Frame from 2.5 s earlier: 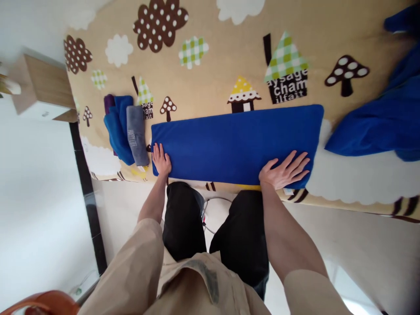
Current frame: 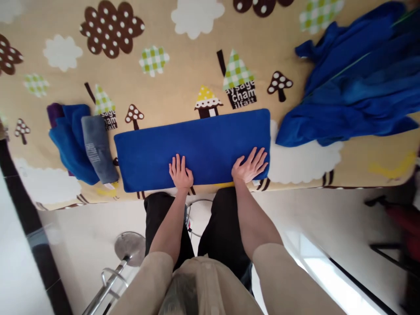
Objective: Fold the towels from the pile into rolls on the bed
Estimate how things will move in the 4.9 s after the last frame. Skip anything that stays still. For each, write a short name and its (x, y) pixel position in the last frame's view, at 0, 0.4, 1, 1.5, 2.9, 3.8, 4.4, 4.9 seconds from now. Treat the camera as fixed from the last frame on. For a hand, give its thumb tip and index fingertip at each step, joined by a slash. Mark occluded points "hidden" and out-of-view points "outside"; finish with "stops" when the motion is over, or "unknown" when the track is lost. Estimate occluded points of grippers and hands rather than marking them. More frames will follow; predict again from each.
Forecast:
right hand: (243, 157)/(256, 148) (245, 158)/(252, 146) (250, 120)/(255, 106) (265, 163)/(270, 152) (218, 265)/(223, 247) (211, 301)/(213, 290) (208, 294)/(212, 283) (206, 272)/(211, 260)

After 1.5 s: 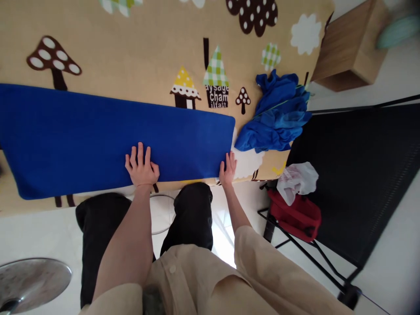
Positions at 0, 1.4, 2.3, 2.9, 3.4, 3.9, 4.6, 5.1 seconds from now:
right hand: (225, 163)/(229, 154) (185, 265)/(192, 245) (180, 306)/(187, 294) (177, 300)/(187, 288) (179, 280)/(190, 266) (174, 202)/(175, 188) (148, 114)/(149, 103) (150, 100)/(150, 97)

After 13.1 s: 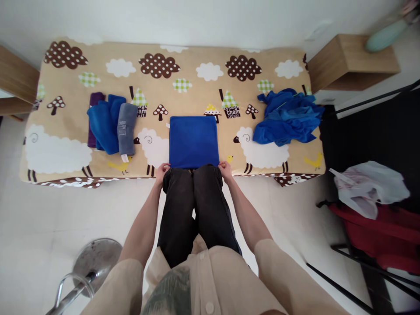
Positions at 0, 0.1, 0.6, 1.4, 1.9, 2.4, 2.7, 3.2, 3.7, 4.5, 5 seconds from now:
left hand: (171, 167)/(170, 166) (171, 167)/(172, 166) (172, 164)/(171, 162) (171, 160)/(169, 159) (170, 157)/(169, 158) (171, 156)/(170, 157) (170, 156)/(170, 157) (169, 156)/(169, 155) (171, 156)/(170, 156) (176, 165)/(180, 156) (177, 168)/(180, 159)
right hand: (218, 165)/(219, 165) (217, 165)/(216, 165) (216, 164)/(215, 162) (215, 158)/(216, 160) (217, 158)/(216, 160) (218, 157)/(218, 159) (218, 157)/(219, 159) (219, 156)/(219, 158) (218, 157)/(219, 158) (216, 164)/(210, 157) (216, 165)/(211, 160)

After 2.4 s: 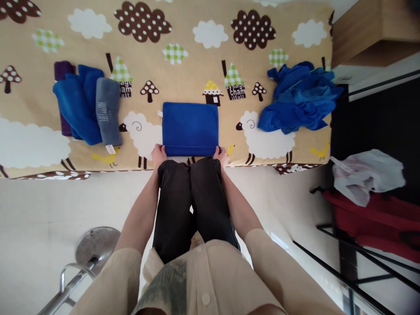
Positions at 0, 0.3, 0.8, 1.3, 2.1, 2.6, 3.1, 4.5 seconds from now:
left hand: (164, 146)/(163, 147) (163, 146)/(164, 147) (162, 146)/(162, 145) (164, 146)/(163, 146) (170, 157)/(175, 146) (172, 160)/(175, 150) (166, 150)/(166, 144) (165, 152)/(165, 151)
right hand: (217, 147)/(217, 149) (218, 147)/(218, 149) (219, 146)/(219, 148) (217, 146)/(218, 147) (215, 155)/(209, 147) (215, 156)/(210, 150) (214, 149)/(214, 145) (217, 149)/(219, 149)

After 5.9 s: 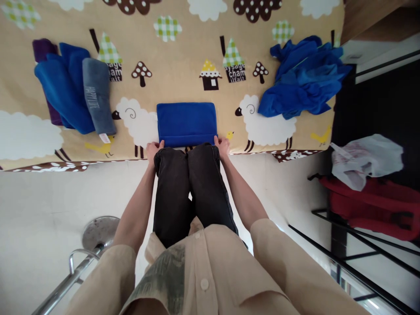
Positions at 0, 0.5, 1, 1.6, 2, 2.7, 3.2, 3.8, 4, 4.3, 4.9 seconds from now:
left hand: (163, 141)/(160, 146) (160, 144)/(156, 144) (162, 146)/(162, 143) (163, 148)/(162, 139) (159, 145)/(160, 140) (156, 139)/(158, 146) (156, 139)/(157, 145) (156, 139)/(158, 144) (157, 139)/(158, 145) (159, 139)/(157, 145) (161, 140)/(166, 139)
right hand: (216, 136)/(216, 141) (214, 141)/(217, 142) (214, 144)/(212, 142) (212, 147)/(211, 138) (213, 142)/(212, 141) unknown

